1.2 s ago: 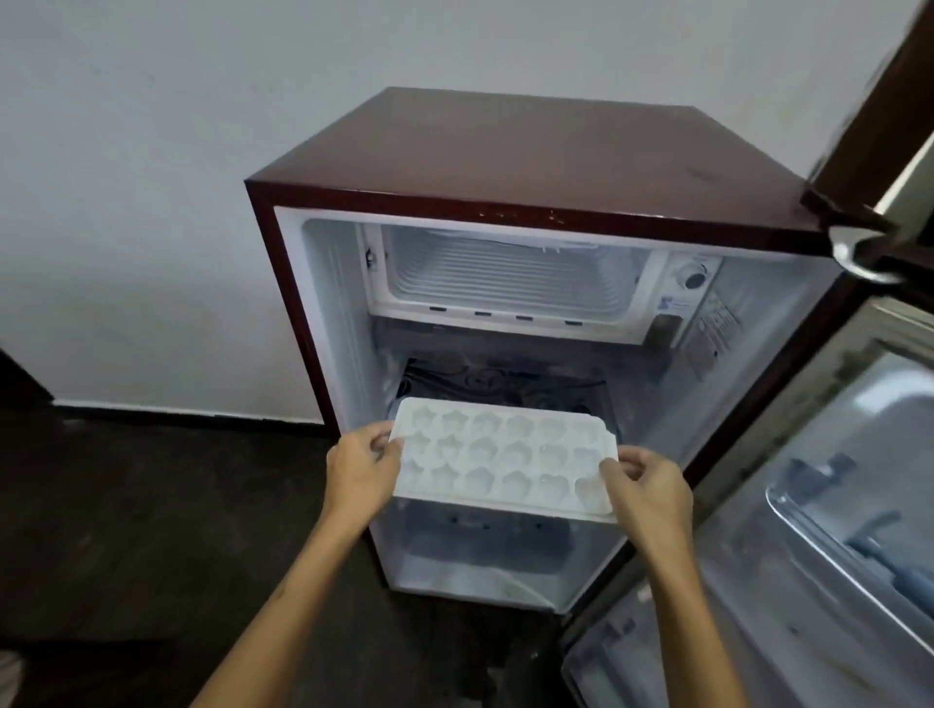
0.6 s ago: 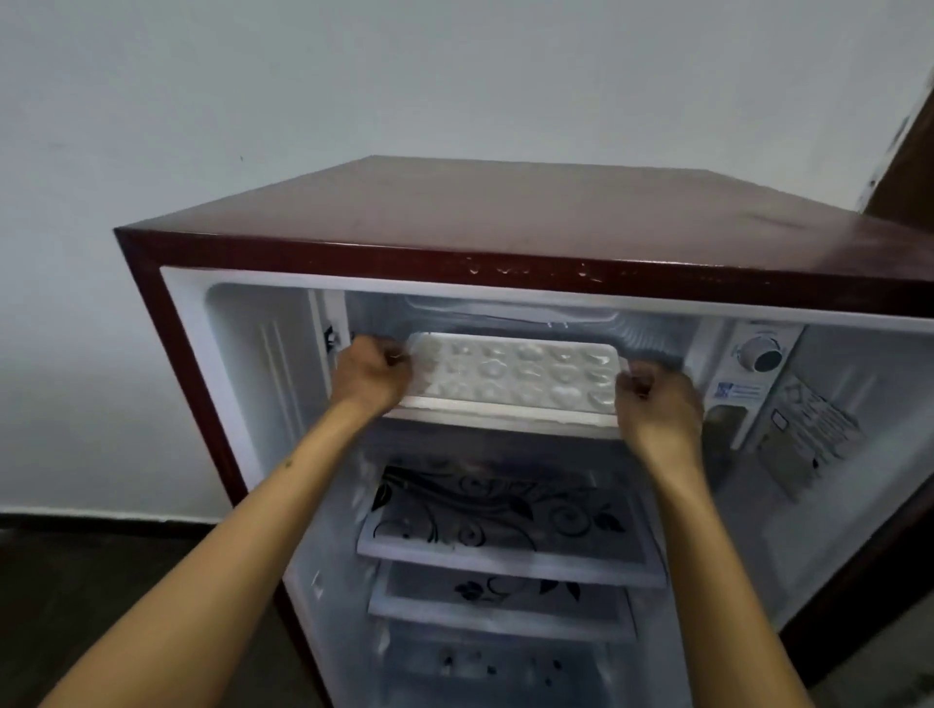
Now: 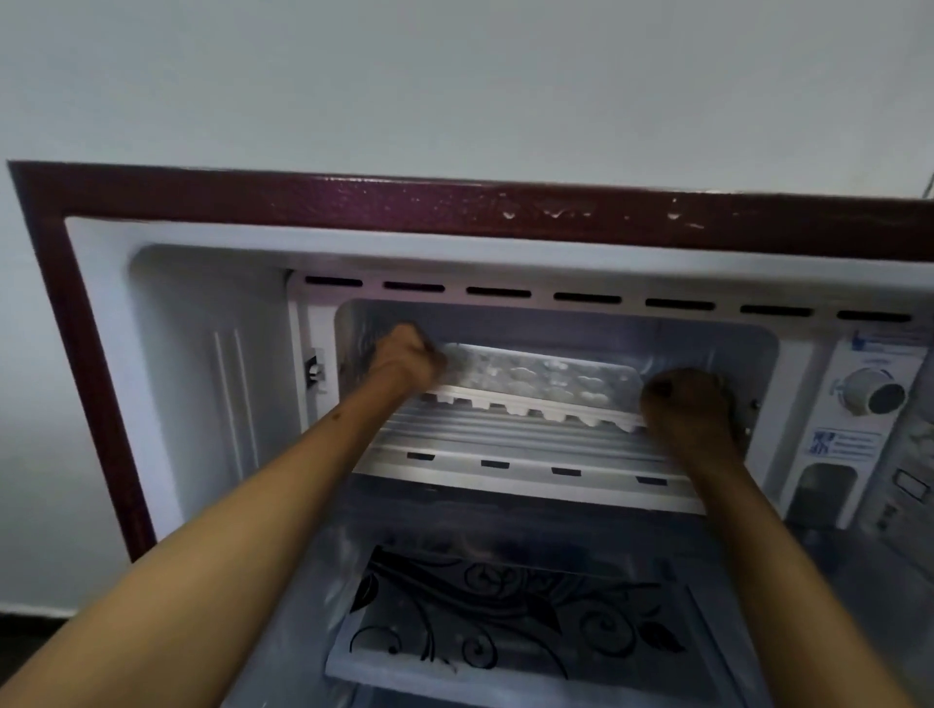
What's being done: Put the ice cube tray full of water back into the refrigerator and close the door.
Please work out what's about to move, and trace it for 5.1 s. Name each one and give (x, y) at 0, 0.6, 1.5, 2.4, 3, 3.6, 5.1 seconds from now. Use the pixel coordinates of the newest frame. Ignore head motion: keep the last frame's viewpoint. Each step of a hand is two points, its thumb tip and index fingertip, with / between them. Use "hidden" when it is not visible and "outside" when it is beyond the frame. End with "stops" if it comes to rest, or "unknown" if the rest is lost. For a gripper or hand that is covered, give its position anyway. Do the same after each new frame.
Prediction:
left hand: (437, 357)/(429, 356) (453, 364)/(431, 366) (479, 539)/(451, 560) unknown
right hand: (663, 386)/(647, 411) (649, 388)/(643, 403) (705, 541)/(717, 483) unknown

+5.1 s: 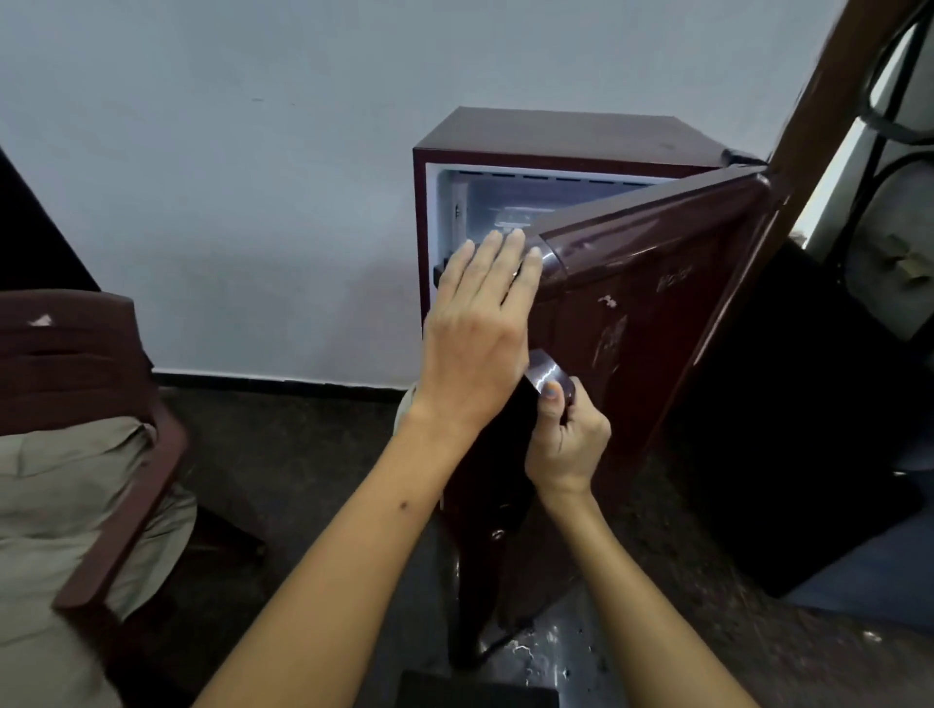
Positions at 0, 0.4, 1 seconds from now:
maroon refrigerator door: (620, 372) (570, 345) (569, 317)
left hand: (501, 293)/(521, 245) (446, 233)/(448, 193) (444, 191)/(432, 160)
right hand: (559, 377)/(546, 411) (437, 304)/(459, 330) (412, 266)/(437, 286)

